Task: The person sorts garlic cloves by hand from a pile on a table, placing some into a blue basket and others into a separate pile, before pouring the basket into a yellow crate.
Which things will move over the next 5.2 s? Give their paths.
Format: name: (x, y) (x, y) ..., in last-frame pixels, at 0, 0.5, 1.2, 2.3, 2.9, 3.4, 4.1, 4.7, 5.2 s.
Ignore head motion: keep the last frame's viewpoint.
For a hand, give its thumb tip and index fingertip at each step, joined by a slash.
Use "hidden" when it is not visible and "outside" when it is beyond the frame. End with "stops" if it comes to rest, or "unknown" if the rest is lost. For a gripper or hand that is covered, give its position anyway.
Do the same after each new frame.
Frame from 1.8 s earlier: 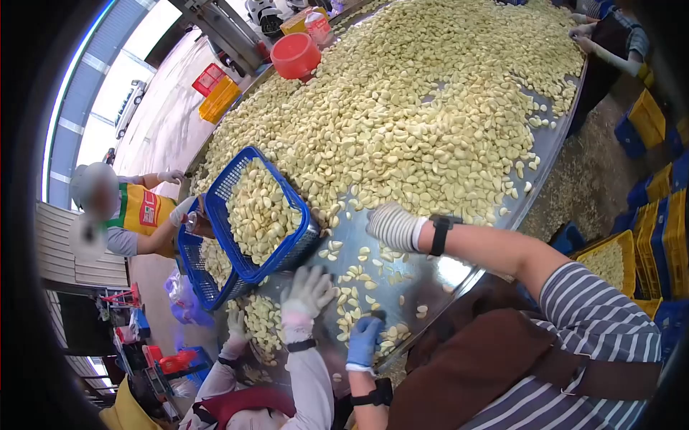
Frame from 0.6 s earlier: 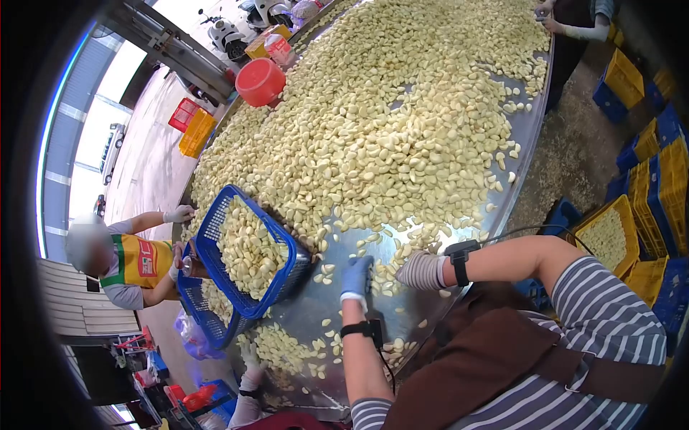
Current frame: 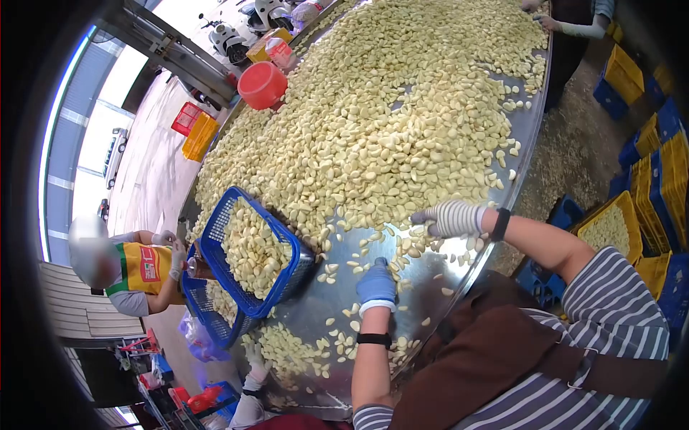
left hand: (387, 271)/(383, 262) (386, 276)/(380, 277) (292, 299)/(295, 297) (348, 259)/(340, 257) (352, 272)/(356, 266) (428, 288)/(430, 284) (383, 347)/(370, 344) (395, 339)/(388, 339) (337, 276)/(310, 268)
right hand: (435, 229)/(419, 220) (397, 176)/(396, 172) (411, 264)/(424, 257) (460, 260)/(468, 254) (414, 273)/(412, 267) (395, 200)/(391, 198) (390, 277)/(394, 268) (400, 289)/(408, 280) (410, 269)/(416, 267)

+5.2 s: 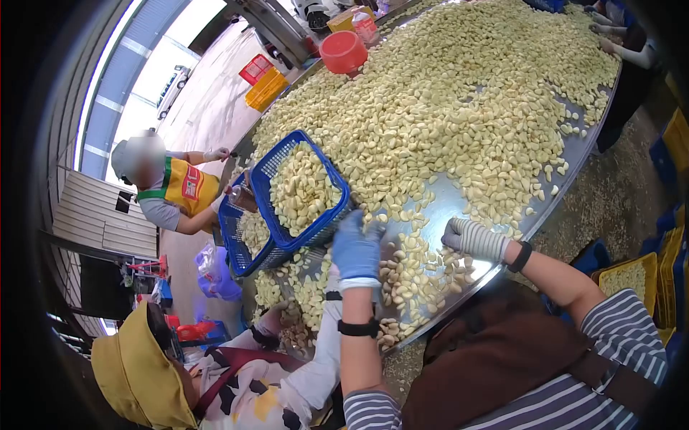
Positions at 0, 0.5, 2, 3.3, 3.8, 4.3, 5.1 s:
left hand: (379, 223)/(356, 211) (471, 258)/(460, 259) (420, 288)/(415, 288) (376, 297)/(376, 299) (381, 317)/(372, 316) (393, 305)/(383, 300) (431, 277)/(422, 258)
right hand: (444, 239)/(449, 241) (467, 246)/(467, 257) (461, 228)/(461, 225) (450, 276)/(451, 268) (405, 273)/(404, 270) (413, 265)/(410, 262) (489, 259)/(490, 226)

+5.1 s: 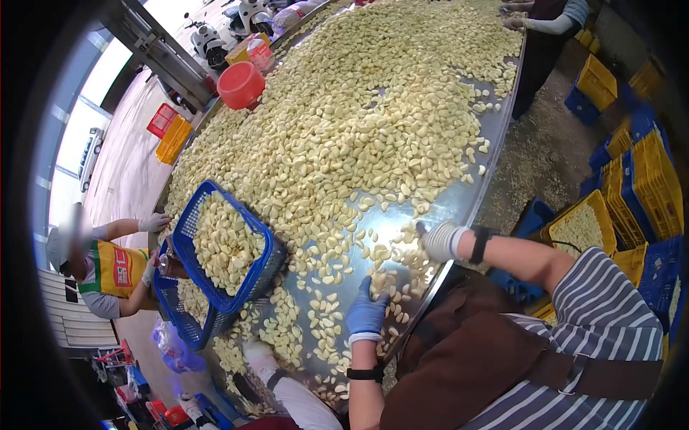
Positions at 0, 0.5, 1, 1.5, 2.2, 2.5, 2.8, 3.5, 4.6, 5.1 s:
handful of peeled garlic cloves: hidden hidden hidden hidden hidden (371, 279) (362, 282) (371, 247) (256, 271) hidden
small heap of peeled garlic cloves: hidden hidden hidden (416, 220) (399, 269) stops
left hand: (383, 295)/(368, 280) (422, 275)/(411, 250) (348, 315)/(340, 315) (362, 273)/(356, 273) (361, 262)/(354, 263) (359, 266)/(363, 261) (352, 268)/(355, 268) (358, 232)/(366, 229) (234, 284)/(238, 265) (309, 260)/(299, 256)
right hand: (436, 258)/(426, 225) (449, 169)/(439, 141) (386, 213)/(380, 207) (435, 199)/(430, 194) (371, 212)/(368, 211) (376, 200)/(371, 203) (393, 216)/(392, 216) (414, 210)/(414, 209) (370, 244)/(370, 244) (334, 231)/(338, 229)

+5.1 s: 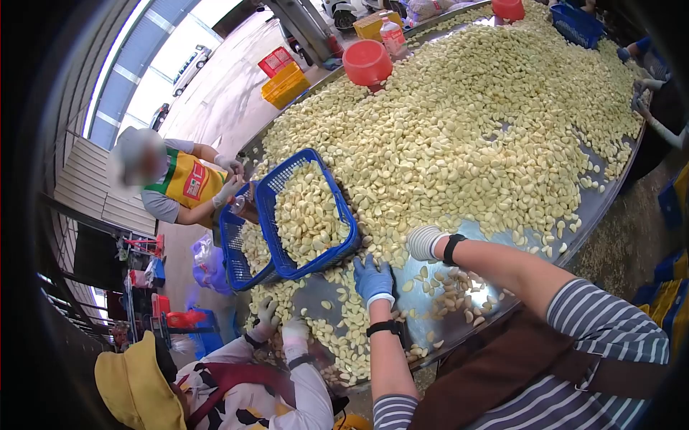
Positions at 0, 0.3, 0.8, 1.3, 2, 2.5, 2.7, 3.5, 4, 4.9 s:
left hand: (380, 262)/(372, 255) (346, 292)/(341, 289) (390, 259)/(385, 253) (364, 277)/(377, 272) (368, 291)/(374, 282) (355, 287)/(365, 279) (318, 301)/(322, 300) (336, 308)/(324, 309) (311, 305)/(318, 304) (349, 296)/(347, 297)
right hand: (414, 246)/(417, 245) (363, 203)/(364, 195) (440, 274)/(424, 256) (395, 244)/(396, 243) (388, 254)/(385, 252) (371, 290)/(374, 284) (403, 274)/(405, 268) (413, 294)/(416, 290) (424, 263)/(422, 254) (422, 236)/(421, 234)

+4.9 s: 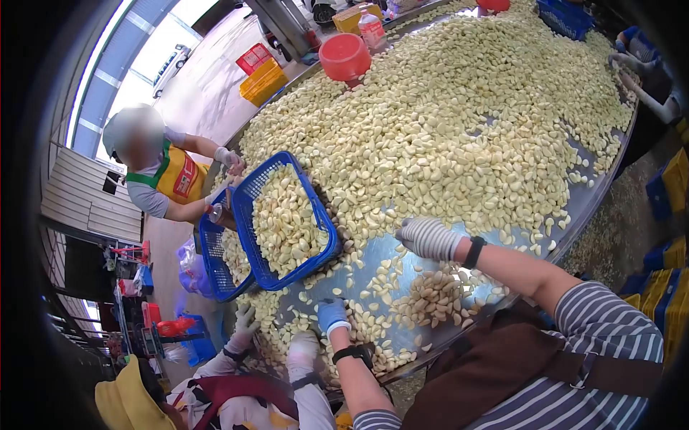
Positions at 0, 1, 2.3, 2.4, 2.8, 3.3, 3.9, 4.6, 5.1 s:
left hand: (334, 301)/(331, 302) (354, 331)/(334, 323) (405, 338)/(394, 302) (371, 340)/(348, 315) (416, 355)/(411, 353) (383, 316)/(380, 313) (379, 321)/(376, 316) (401, 299)/(397, 289) (417, 332)/(408, 327)
right hand: (405, 241)/(404, 238) (453, 272)/(460, 264) (462, 325)/(449, 299) (438, 342)/(424, 319) (444, 268)/(437, 256) (435, 209)/(433, 199) (534, 200)/(533, 186) (526, 185)/(526, 177) (463, 253)/(458, 245)

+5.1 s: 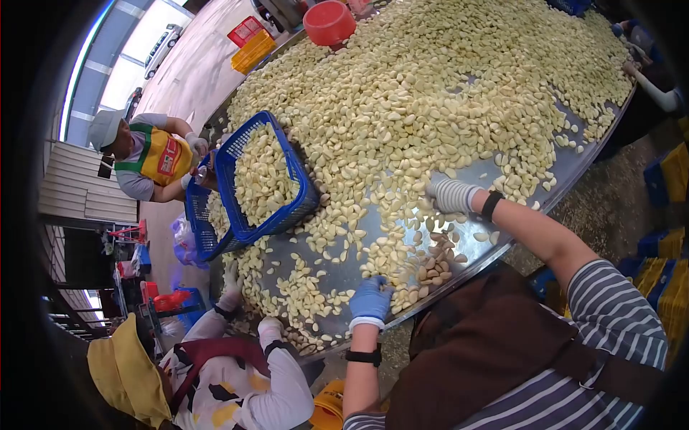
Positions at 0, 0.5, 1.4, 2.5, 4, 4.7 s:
left hand: (390, 288)/(381, 282) (397, 271)/(390, 264) (384, 249)/(391, 248) (382, 253)/(401, 251) (353, 289)/(351, 285) (343, 305)/(340, 309)
right hand: (437, 206)/(432, 198) (442, 199)/(441, 197) (504, 194)/(505, 195) (417, 262)/(413, 247) (421, 296)/(419, 290) (459, 271)/(463, 269)

